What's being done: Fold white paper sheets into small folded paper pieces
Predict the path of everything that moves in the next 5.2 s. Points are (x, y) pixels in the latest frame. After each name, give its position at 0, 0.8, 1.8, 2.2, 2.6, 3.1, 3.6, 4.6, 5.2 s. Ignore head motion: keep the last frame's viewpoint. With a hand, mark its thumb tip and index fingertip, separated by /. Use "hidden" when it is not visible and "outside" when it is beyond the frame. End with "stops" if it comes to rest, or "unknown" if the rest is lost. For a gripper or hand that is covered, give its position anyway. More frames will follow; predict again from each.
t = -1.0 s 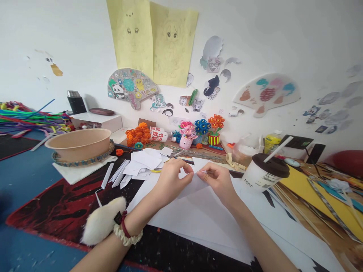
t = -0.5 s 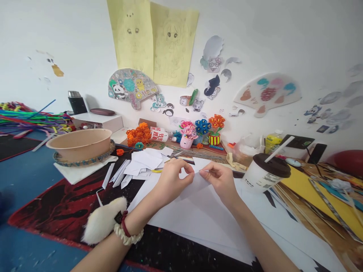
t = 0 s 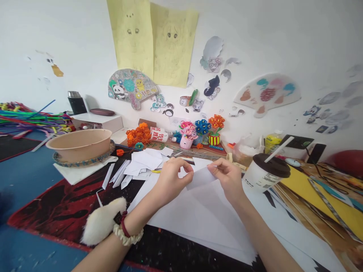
creased white paper: (200, 178) (196, 181) (199, 180) (206, 173) (202, 170) (193, 175) (193, 184) (209, 176) (196, 170)
left hand: (191, 173)/(192, 176) (191, 173)/(193, 176) (191, 173)/(192, 176) (189, 169)/(190, 172) (190, 168)/(191, 172) (189, 168)/(188, 174) (191, 172)/(192, 173) (190, 173)/(192, 176) (186, 165)/(187, 167)
right hand: (209, 166)/(211, 170) (202, 171)/(204, 175) (208, 167)/(209, 172) (217, 162)/(220, 166) (215, 161)/(216, 164) (204, 164)/(198, 163) (198, 170)/(198, 174) (219, 159)/(221, 164) (206, 164)/(202, 165)

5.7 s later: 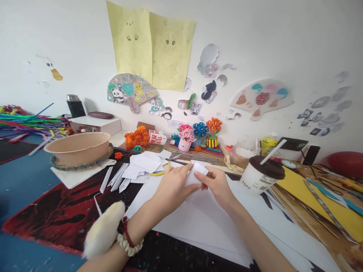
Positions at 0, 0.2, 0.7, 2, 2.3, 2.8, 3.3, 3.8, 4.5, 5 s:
creased white paper: (196, 175) (195, 185) (188, 198) (197, 209) (196, 208) (196, 209) (195, 210) (196, 210) (192, 191) (193, 187)
left hand: (198, 184)/(196, 170) (190, 181)/(195, 170) (194, 174)/(194, 179) (198, 177)/(195, 186) (197, 174)/(194, 185) (199, 179)/(197, 189) (197, 179)/(197, 187) (197, 178)/(197, 187) (194, 169)/(191, 175) (190, 167)/(189, 174)
right hand: (196, 173)/(197, 179) (196, 174)/(199, 180) (196, 180)/(195, 183) (196, 179)/(196, 184) (198, 178)/(196, 182) (197, 181)/(198, 187) (197, 180)/(196, 185) (198, 179)/(198, 184) (199, 173)/(200, 177) (200, 170)/(200, 177)

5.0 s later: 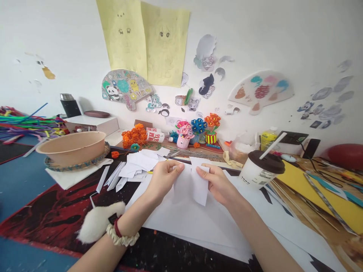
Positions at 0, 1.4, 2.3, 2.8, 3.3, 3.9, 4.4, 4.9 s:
creased white paper: (191, 184) (190, 172) (187, 167) (180, 162) (178, 161) (180, 164) (185, 169) (152, 165)
small torn white paper half: hidden hidden hidden (201, 163) (197, 158) (191, 165) (189, 170) (155, 167)
left hand: (187, 165)/(186, 171) (187, 165)/(187, 171) (184, 161)/(181, 171) (186, 164)/(181, 174) (187, 165)/(183, 175) (181, 163)/(178, 174) (180, 165)/(178, 176) (147, 151)/(144, 145)
right hand: (197, 167)/(198, 174) (196, 169)/(188, 167) (198, 167)/(189, 165) (198, 168)/(190, 165) (194, 170)/(189, 171) (193, 169)/(184, 179) (187, 177)/(183, 190) (211, 173)/(209, 175)

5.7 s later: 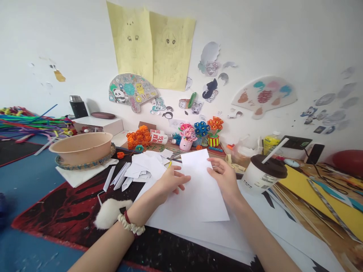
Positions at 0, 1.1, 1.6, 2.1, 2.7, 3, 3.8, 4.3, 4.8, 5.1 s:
white rectangular paper sheet: (203, 185) (201, 170) (193, 179) (189, 176) stops
left hand: (191, 176)/(183, 169) (181, 174)/(196, 164) (195, 174)/(192, 169) (192, 173)/(189, 165) (190, 169)/(188, 167) (190, 169)/(188, 166) (190, 174)/(188, 173) (189, 176)/(187, 171) stops
right hand: (207, 169)/(208, 161) (206, 164)/(200, 161) (199, 172)/(195, 167) (205, 166)/(195, 167) (204, 166)/(202, 176) (204, 166)/(203, 177) (207, 165)/(209, 179) stops

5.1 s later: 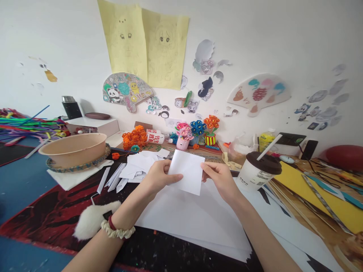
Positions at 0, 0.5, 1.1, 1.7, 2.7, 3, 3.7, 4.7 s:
right hand: (202, 164)/(203, 177) (202, 164)/(202, 177) (202, 163)/(202, 177) (202, 164)/(202, 176) (198, 169)/(198, 180) (195, 174)/(198, 185) (195, 174)/(197, 187) (196, 173)/(198, 182)

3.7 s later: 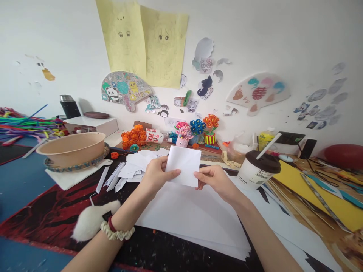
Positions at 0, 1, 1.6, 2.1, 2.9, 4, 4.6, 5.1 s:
white rectangular paper sheet: (183, 166) (189, 171) (188, 174) (188, 173) (187, 174) (185, 177) (190, 170) (192, 168)
left hand: (183, 171)/(179, 164) (187, 173)/(185, 167) (184, 166)/(181, 174) (186, 171)/(185, 172) (181, 166)/(178, 170) (172, 155)/(167, 168) (178, 160)/(170, 174) (179, 167)/(172, 177)
right hand: (194, 174)/(196, 186) (195, 172)/(197, 182) (196, 173)/(199, 184) (194, 173)/(199, 184) (193, 173)/(196, 184) (192, 176)/(198, 189) (197, 170)/(203, 183) (197, 168)/(204, 181)

